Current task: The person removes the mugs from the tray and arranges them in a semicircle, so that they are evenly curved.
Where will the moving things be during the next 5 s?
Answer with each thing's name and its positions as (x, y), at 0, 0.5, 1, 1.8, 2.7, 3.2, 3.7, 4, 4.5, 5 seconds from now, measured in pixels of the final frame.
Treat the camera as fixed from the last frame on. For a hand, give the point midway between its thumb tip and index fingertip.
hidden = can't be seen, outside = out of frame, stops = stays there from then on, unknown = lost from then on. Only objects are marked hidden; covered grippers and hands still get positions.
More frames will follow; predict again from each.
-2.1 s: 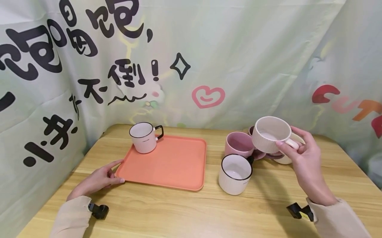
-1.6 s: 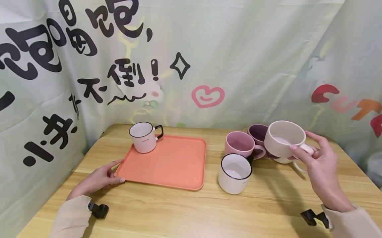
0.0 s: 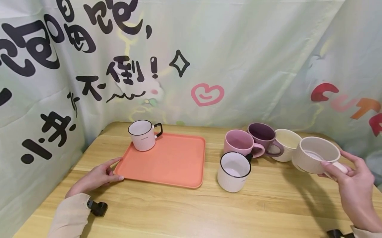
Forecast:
beige ceramic mug: (316, 155) (323, 153) (336, 158) (322, 164) (317, 162) stops
right hand: (334, 157) (343, 155) (356, 158) (334, 168) (330, 170) unknown

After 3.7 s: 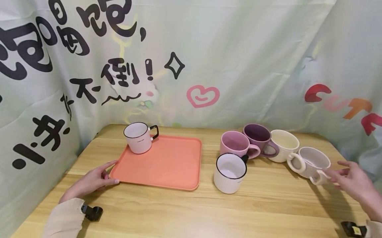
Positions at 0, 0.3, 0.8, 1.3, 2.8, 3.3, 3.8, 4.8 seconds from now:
right hand: (337, 163) (342, 142) (309, 124) (289, 116) (228, 108) (210, 109) (193, 112) (172, 124)

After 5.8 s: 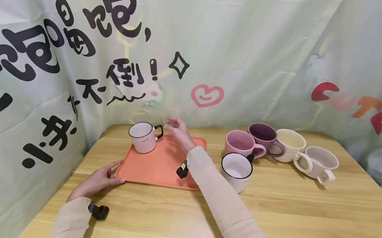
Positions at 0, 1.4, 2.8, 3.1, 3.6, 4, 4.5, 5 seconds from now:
smooth white mug with black rim and handle: (143, 138) (146, 139) (151, 140) (154, 140) (162, 133) (169, 132) (180, 131) (194, 131)
right hand: (168, 122) (158, 136) (165, 139) (169, 139) (177, 133) (184, 132) (198, 132) (213, 132)

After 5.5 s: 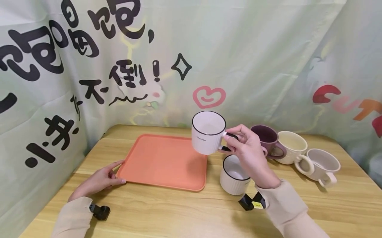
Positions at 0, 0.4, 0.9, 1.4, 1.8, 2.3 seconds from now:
smooth white mug with black rim and handle: (208, 133) (220, 136) (234, 135) (250, 139) (266, 142) (282, 145)
right hand: (228, 135) (240, 139) (257, 140) (275, 146) (292, 151) (311, 157)

